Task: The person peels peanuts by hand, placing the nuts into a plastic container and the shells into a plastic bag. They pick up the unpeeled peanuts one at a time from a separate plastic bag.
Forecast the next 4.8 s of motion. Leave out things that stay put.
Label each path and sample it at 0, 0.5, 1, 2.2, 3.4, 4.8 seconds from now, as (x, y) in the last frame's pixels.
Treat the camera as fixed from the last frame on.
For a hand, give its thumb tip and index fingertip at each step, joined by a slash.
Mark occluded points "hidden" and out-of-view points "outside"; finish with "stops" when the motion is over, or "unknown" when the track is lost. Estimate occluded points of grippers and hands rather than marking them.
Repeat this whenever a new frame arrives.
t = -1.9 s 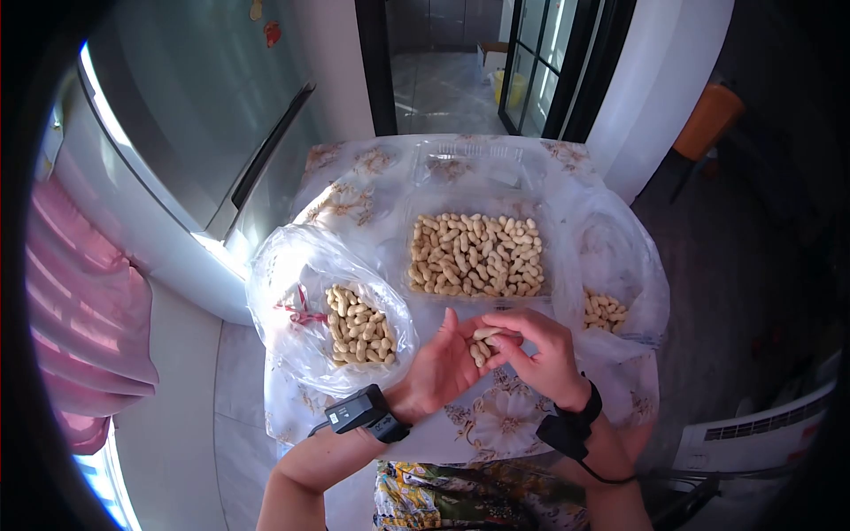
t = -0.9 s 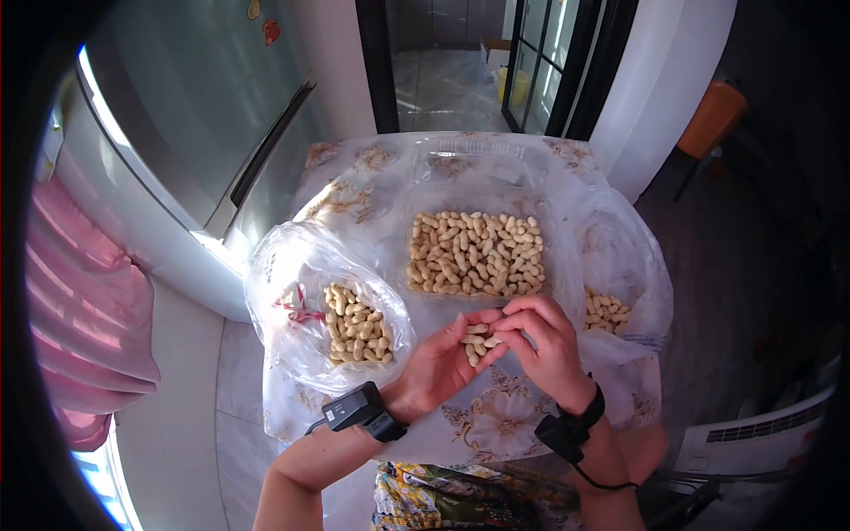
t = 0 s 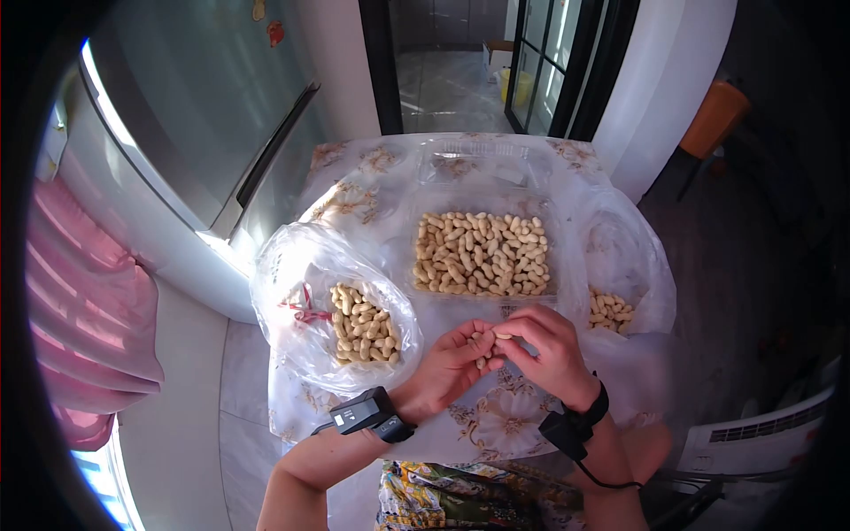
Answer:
small handful of peanuts: (483, 352) (482, 356) (484, 346) (481, 335) (465, 338) (474, 343)
peanut in shell: hidden hidden hidden (483, 352) (503, 336) (500, 340)
left hand: (484, 331)/(499, 328) (480, 326)/(493, 329) (501, 348)/(503, 348) (435, 301)/(496, 308) (489, 331)/(493, 334) (498, 342)/(499, 336)
right hand: (504, 337)/(506, 332) (504, 332)/(501, 322) (514, 327)/(514, 317) (493, 361)/(491, 343) (510, 343)/(516, 332) (510, 345)/(513, 337)

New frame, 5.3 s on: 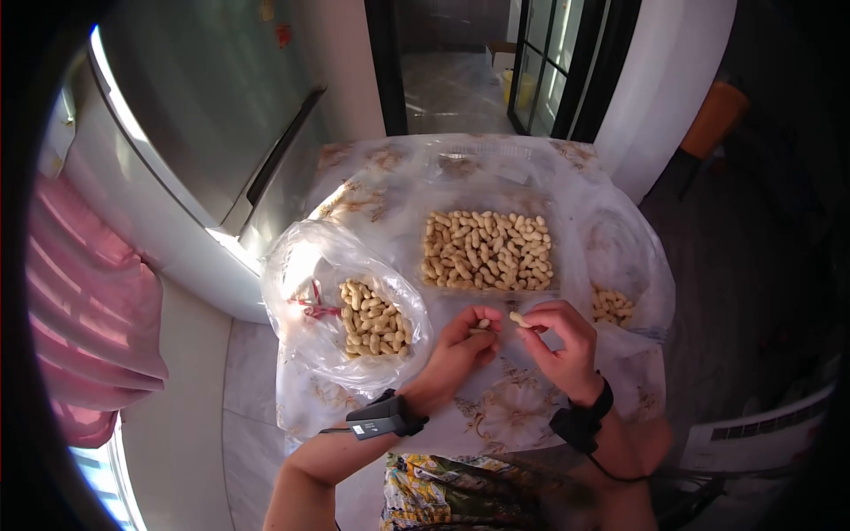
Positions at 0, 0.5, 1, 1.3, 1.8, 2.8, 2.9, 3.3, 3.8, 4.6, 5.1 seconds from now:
small handful of peanuts: (481, 327) (483, 329) (485, 331) (493, 346) (483, 331) hidden hidden hidden (486, 343) hidden hidden
peanut in shell: hidden hidden hidden (496, 332) (506, 328) (512, 333) (510, 334) (566, 325) hidden hidden hidden
left hand: (497, 329)/(501, 318) (479, 332)/(493, 321) (452, 295)/(505, 303) (468, 304)/(515, 308) (497, 331)/(505, 321) (505, 338)/(505, 335) (506, 340)/(506, 335) (500, 332)/(503, 334) (478, 310)/(504, 316) (484, 314)/(507, 320) (488, 318)/(499, 339)
right hand: (523, 328)/(529, 320) (403, 344)/(398, 329) (512, 332)/(508, 317) (509, 336)/(507, 329) (516, 334)/(519, 317) (513, 340)/(520, 331) (513, 340)/(519, 331) (565, 324)/(577, 316) (571, 324)/(577, 314) (503, 335)/(504, 327) (503, 337)/(511, 327)

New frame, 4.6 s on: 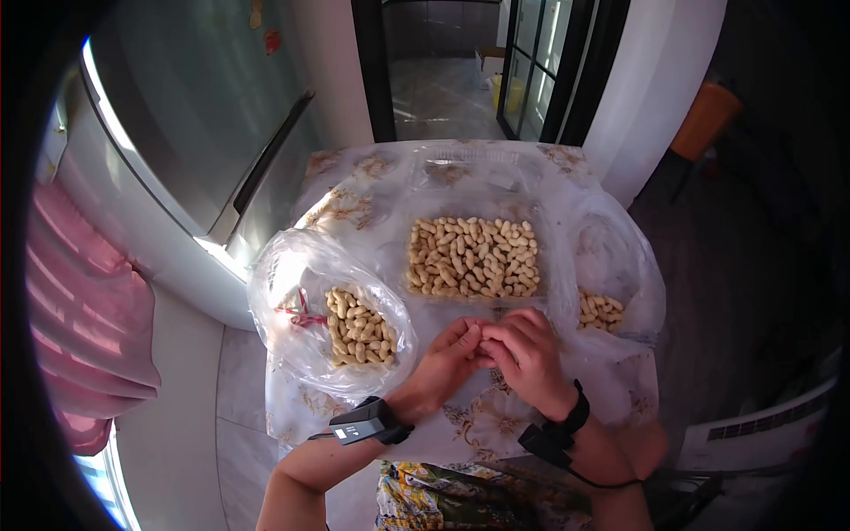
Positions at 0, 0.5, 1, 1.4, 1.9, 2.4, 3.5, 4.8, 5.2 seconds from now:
left hand: (469, 321)/(492, 327) (473, 325)/(485, 346) (478, 334)/(488, 333) (481, 335)/(486, 332) (474, 330)/(482, 340) (476, 332)/(484, 332) (458, 329)/(476, 330) (465, 321)/(492, 329) (467, 327)/(487, 342)
right hand: (488, 343)/(489, 334) (488, 344)/(496, 335) (490, 341)/(495, 331) (493, 340)/(496, 330) (493, 342)/(497, 334) (496, 340)/(495, 331) (441, 344)/(438, 336) (487, 351)/(485, 343) (491, 347)/(492, 337)

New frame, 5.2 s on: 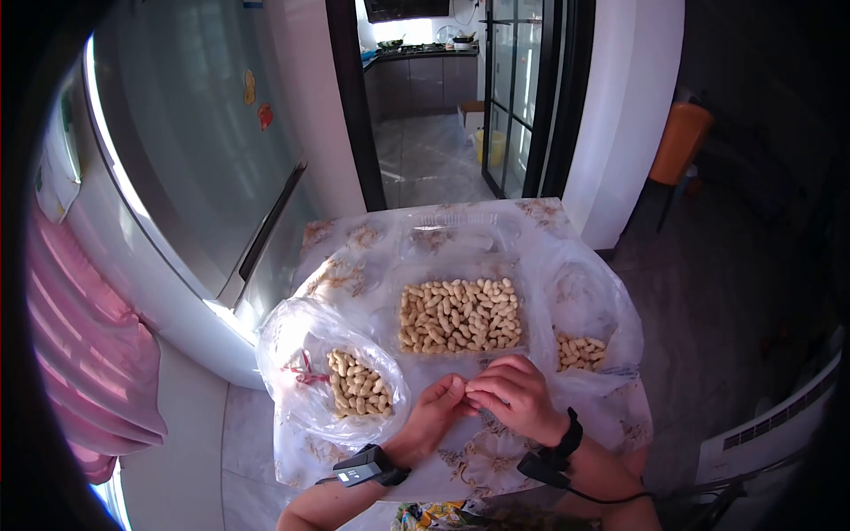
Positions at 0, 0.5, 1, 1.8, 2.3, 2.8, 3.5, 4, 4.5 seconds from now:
left hand: (454, 378)/(474, 390) (453, 375)/(475, 389) (461, 384)/(474, 386) (461, 381)/(472, 385) (464, 379)/(480, 391) (464, 380)/(476, 385) (472, 385)/(474, 382) stops
right hand: (476, 393)/(475, 384) (476, 393)/(474, 383) (477, 390)/(476, 379) (479, 389)/(482, 383) (475, 393)/(480, 383) (477, 390)/(484, 382) (364, 408)/(357, 396) (453, 325)/(452, 301) (433, 348)/(428, 313)

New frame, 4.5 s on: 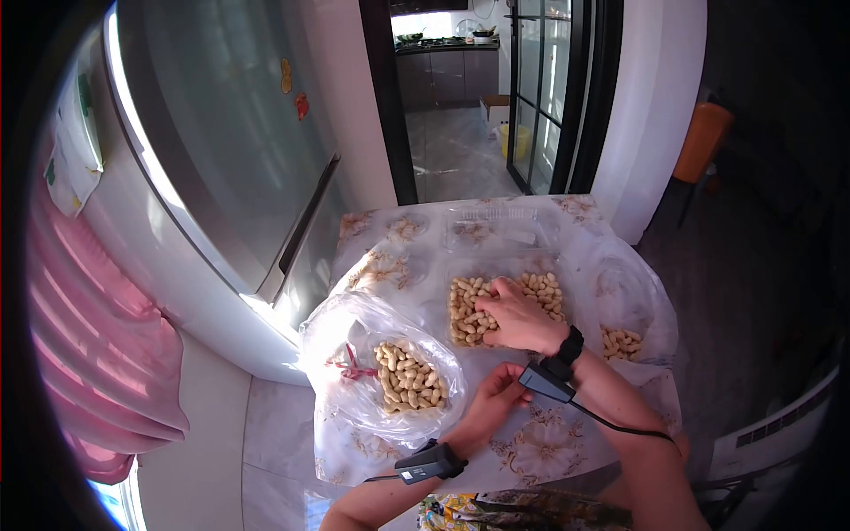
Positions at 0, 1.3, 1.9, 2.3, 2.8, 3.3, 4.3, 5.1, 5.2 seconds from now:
handful of peanuts: hidden (522, 304) (512, 361) (506, 394) (514, 401) (518, 398) (518, 402) (509, 400) (510, 401)
left hand: (523, 377)/(529, 374) (504, 360)/(530, 371) (490, 364)/(519, 365) (496, 364)/(517, 376) (507, 367)/(525, 378) (506, 363)/(530, 386) (512, 374)/(530, 380) stops
right hand: (483, 341)/(478, 306) (498, 315)/(509, 311) (492, 401)/(494, 385) (519, 377)/(524, 366) (524, 384)/(524, 368) (529, 376)/(529, 366) (529, 375)/(538, 369) (531, 369)/(530, 360) (532, 369)/(531, 360)

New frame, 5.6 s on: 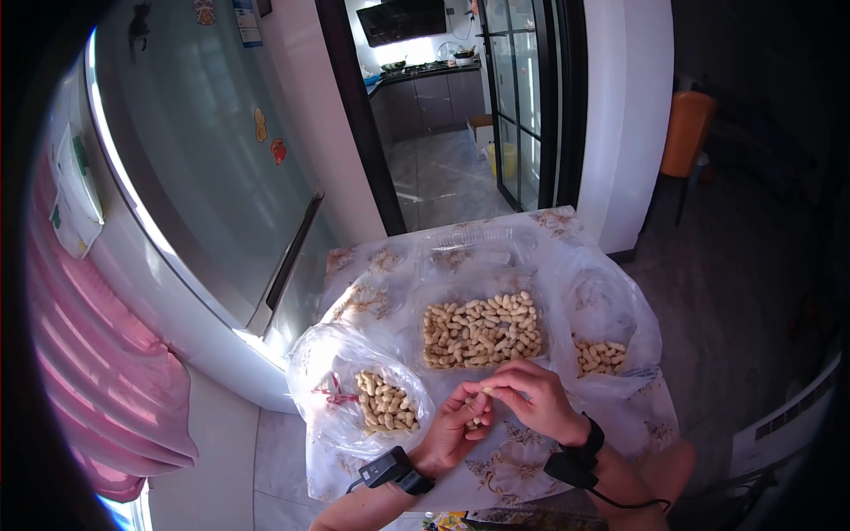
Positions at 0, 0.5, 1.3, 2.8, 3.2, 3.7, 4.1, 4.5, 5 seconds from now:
left hand: (479, 395)/(485, 390) (476, 390)/(488, 396) (478, 409)/(486, 411) (459, 380)/(498, 390) (460, 382)/(498, 397) (462, 386)/(498, 403) (479, 394)/(496, 403) (479, 396)/(486, 405) (480, 395)/(486, 404)
right hand: (491, 392)/(486, 383) (494, 391)/(495, 383) (413, 417)/(411, 409) (480, 425)/(485, 413) (483, 423)/(488, 413) (483, 427)/(485, 414) (497, 408)/(497, 399) stops

